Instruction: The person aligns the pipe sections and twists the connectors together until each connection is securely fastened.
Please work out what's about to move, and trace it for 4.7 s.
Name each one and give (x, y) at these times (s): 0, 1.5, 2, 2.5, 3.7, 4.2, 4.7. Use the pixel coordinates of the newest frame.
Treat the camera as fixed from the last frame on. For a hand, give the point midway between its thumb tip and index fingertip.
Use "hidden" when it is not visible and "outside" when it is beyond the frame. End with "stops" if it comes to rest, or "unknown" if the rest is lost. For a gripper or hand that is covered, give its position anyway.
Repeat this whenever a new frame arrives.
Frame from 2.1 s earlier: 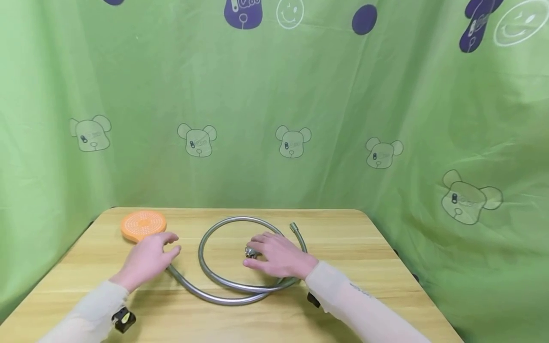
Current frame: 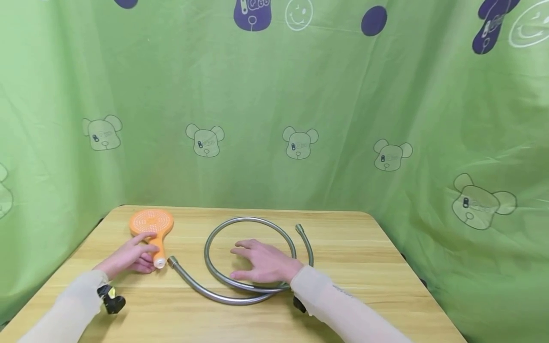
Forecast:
right hand: (244, 260) (205, 271) (193, 273) (195, 273) (191, 270) (191, 270) (194, 275)

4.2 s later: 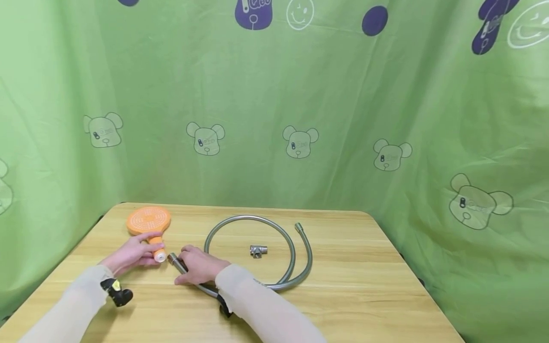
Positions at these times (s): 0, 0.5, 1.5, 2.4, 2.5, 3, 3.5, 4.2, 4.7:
orange shower head: (151, 227) (146, 227) (138, 214) (136, 207) (136, 206) (138, 202) (137, 203) (134, 198) (133, 199)
left hand: (178, 239) (175, 237) (173, 227) (173, 219) (174, 218) (177, 216) stops
right hand: (191, 268) (193, 273) (192, 261) (188, 251) (188, 250) (188, 246) stops

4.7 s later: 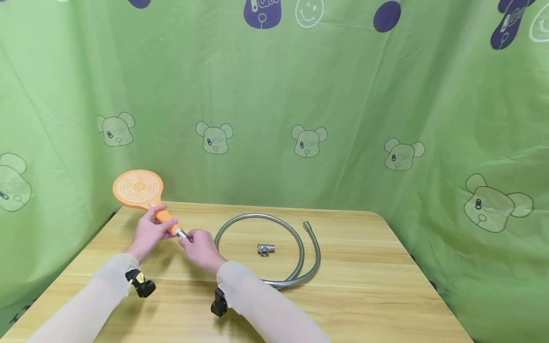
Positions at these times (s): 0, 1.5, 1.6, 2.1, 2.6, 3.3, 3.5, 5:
right hand: (195, 241) (196, 233) (194, 236) (198, 231) (195, 232) (195, 231) (196, 233) (196, 228)

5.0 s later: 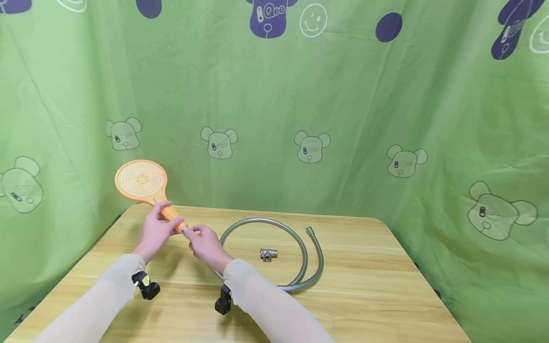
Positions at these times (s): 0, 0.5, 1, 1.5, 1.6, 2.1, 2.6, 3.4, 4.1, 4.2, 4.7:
right hand: (200, 232) (200, 231) (200, 232) (200, 232) (200, 232) (200, 233) (201, 233) (201, 232) (202, 236) (203, 235) (214, 233)

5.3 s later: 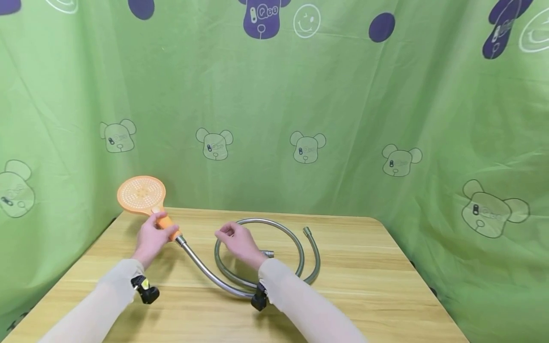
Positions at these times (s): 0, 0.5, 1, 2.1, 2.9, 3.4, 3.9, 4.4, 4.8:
orange shower head: (147, 201) (150, 204) (151, 210) (155, 222) stops
left hand: (188, 219) (190, 222) (189, 226) (190, 234) (192, 235) (190, 239) (188, 239) (197, 232) (203, 232)
right hand: (232, 232) (250, 230) (263, 231) (283, 236) (286, 236) (291, 235) (301, 233) (314, 231) (322, 231)

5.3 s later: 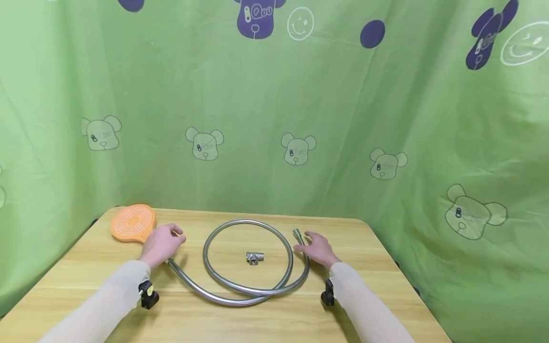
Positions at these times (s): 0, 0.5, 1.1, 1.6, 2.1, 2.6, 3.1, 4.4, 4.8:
left hand: (198, 234) (197, 235) (203, 237) (224, 239) (244, 240) (257, 244) (265, 250) (269, 261) (267, 260)

